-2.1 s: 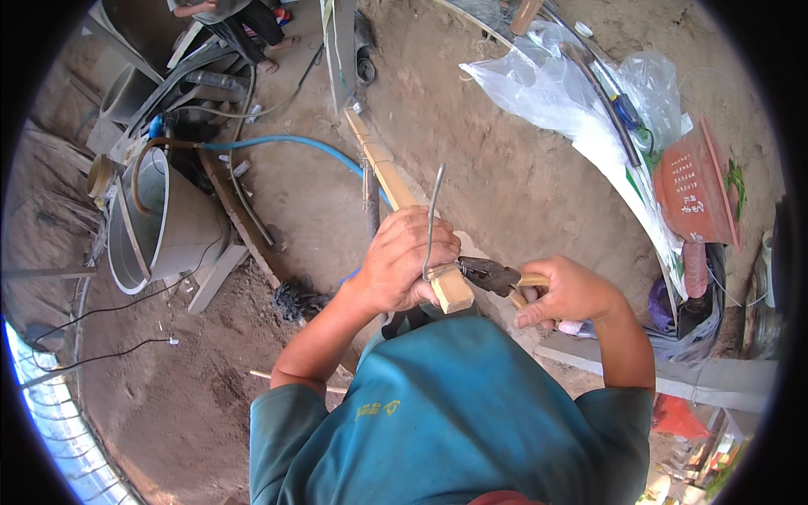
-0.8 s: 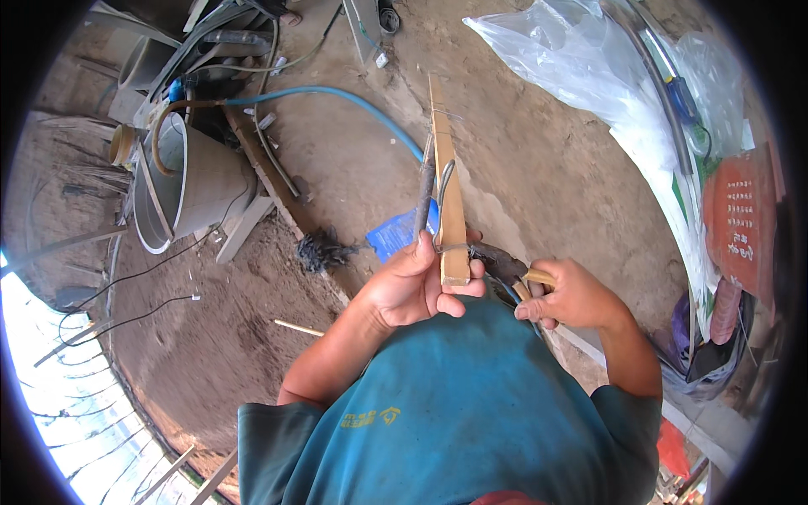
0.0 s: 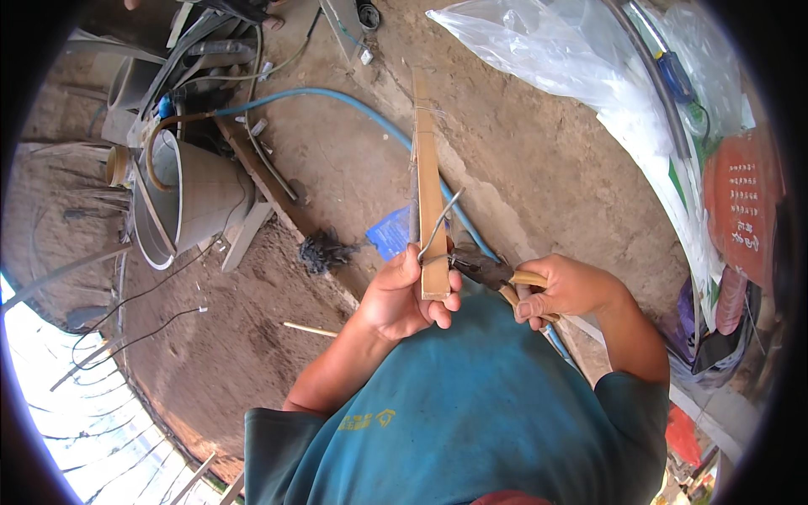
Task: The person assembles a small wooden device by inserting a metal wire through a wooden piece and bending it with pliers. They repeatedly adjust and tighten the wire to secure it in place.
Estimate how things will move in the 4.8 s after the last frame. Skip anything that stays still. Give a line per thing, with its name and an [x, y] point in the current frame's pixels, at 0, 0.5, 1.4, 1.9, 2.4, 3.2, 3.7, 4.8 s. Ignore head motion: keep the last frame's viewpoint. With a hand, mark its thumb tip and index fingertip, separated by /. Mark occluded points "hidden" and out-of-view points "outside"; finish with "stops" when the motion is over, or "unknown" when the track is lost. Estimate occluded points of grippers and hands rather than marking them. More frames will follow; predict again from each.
wooden strip with wire loop and attached rod: [429, 189] [422, 198] [417, 220] [425, 211] [431, 198] [433, 145] [421, 163] [389, 188]
pliers with yellow handles: [497, 276] [509, 273] [454, 221] [481, 254] [463, 258] [462, 230] [571, 328] [508, 252]
left hand: [399, 245]/[448, 238] [383, 249]/[438, 242] [374, 268]/[431, 257] [380, 255]/[435, 251] [385, 262]/[440, 258] [408, 260]/[457, 254] [355, 193]/[402, 200] [331, 234]/[387, 240]
right hand: [514, 314]/[509, 301] [526, 305]/[525, 291] [434, 270]/[445, 262] [469, 285]/[479, 270] [465, 294]/[468, 287] [470, 287]/[490, 279] [558, 324]/[555, 328] [525, 275]/[521, 259]

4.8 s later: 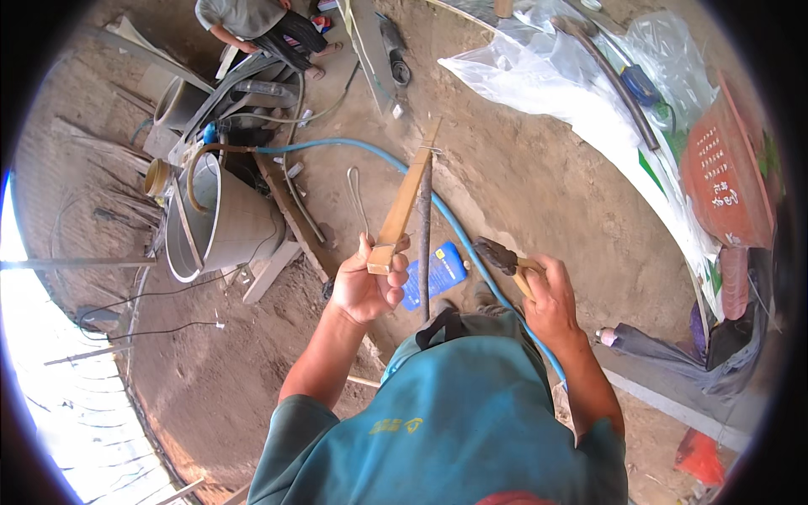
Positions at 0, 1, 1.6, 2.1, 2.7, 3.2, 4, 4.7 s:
wooden strip with wire loop and attached rod: [407, 196] [389, 229] [397, 231] [402, 224] [406, 218] [385, 200] [357, 195] [340, 196]
pliers with yellow handles: [511, 265] [454, 263] [454, 262] [467, 254] [478, 256] [491, 255] [443, 295] [392, 309]
left hand: [355, 230]/[402, 241] [352, 260]/[402, 272] [362, 263]/[410, 276] [366, 253]/[416, 259] [367, 225]/[397, 221] [382, 227]/[422, 248] [333, 228]/[381, 251] [299, 226]/[349, 240]
right hand: [528, 288]/[523, 271] [503, 258]/[496, 245] [510, 244]/[502, 235] [515, 229]/[505, 213] [523, 252]/[523, 236] [527, 255]/[531, 236] [449, 330]/[467, 344] [386, 347]/[391, 357]

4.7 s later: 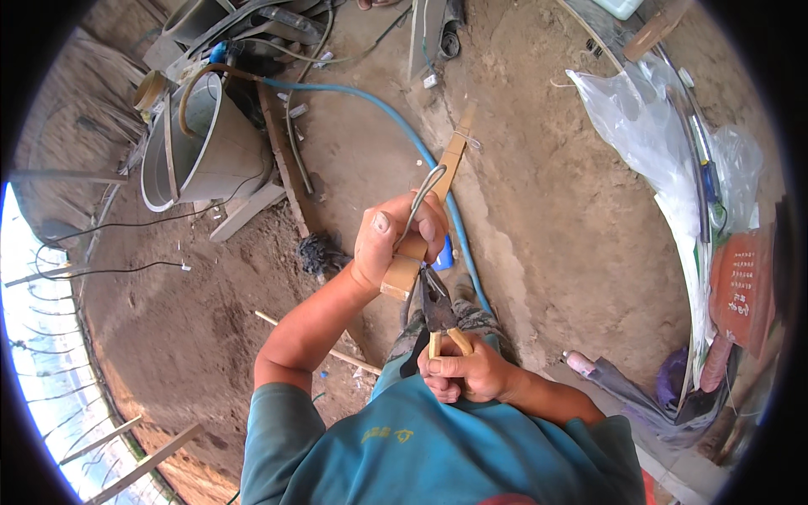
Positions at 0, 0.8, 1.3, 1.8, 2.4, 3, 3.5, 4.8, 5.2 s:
wooden strip with wire loop and attached rod: [442, 184] [454, 223] [431, 218] [439, 222] [421, 221] [432, 224] [430, 224] [442, 231] [451, 227]
pliers with yellow handles: [442, 321] [431, 335] [445, 328] [466, 339] [470, 302] [477, 295] [486, 298] [493, 328] [501, 328]
left hand: [381, 210]/[428, 239] [383, 244]/[433, 265] [371, 241]/[414, 265] [363, 233]/[410, 267] [347, 230]/[401, 259] [338, 234]/[404, 266] [360, 251]/[413, 269] [370, 284]/[436, 280] [365, 270]/[441, 275]
right hand: [431, 363]/[432, 374] [405, 374]/[405, 379] [441, 370]/[439, 361] [469, 373]/[469, 355] [506, 311]/[507, 293] [504, 294]/[516, 292] [511, 305]/[532, 283] [512, 349]/[502, 349] [514, 362]/[514, 336]

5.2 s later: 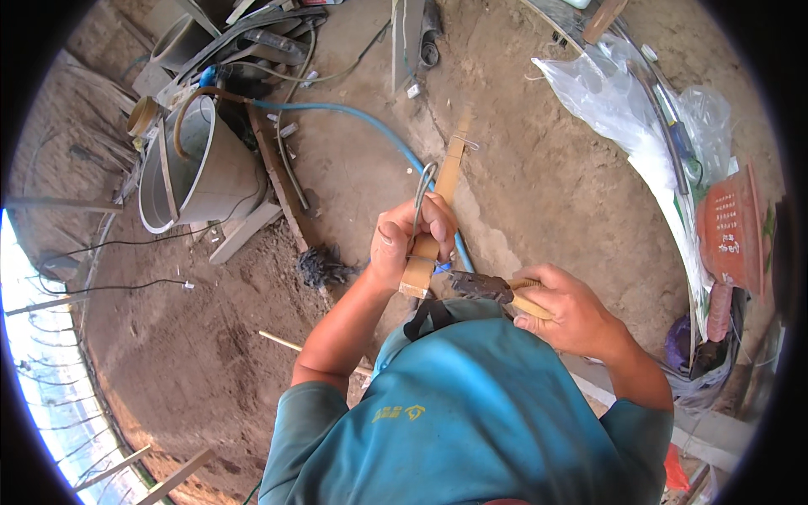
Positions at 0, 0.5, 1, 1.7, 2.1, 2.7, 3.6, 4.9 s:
wooden strip with wire loop and attached rod: [443, 189] [445, 192] [446, 193] [444, 195] [444, 195] [442, 192] [440, 182] [367, 178]
pliers with yellow handles: [502, 292] [500, 277] [500, 276] [501, 277] [504, 276] [507, 272] [480, 282] [508, 219]
left hand: [373, 228]/[440, 239] [368, 227]/[438, 238] [371, 232]/[441, 242] [368, 232]/[440, 243] [369, 230]/[441, 245] [381, 225]/[442, 238] [356, 221]/[422, 233] [207, 217]/[251, 227]
right hand: [519, 323]/[515, 298] [528, 287]/[527, 271] [532, 282]/[530, 267] [533, 283]/[532, 272] [539, 282]/[547, 268] [534, 288]/[537, 259] [491, 308]/[498, 306] [487, 236]/[490, 230]

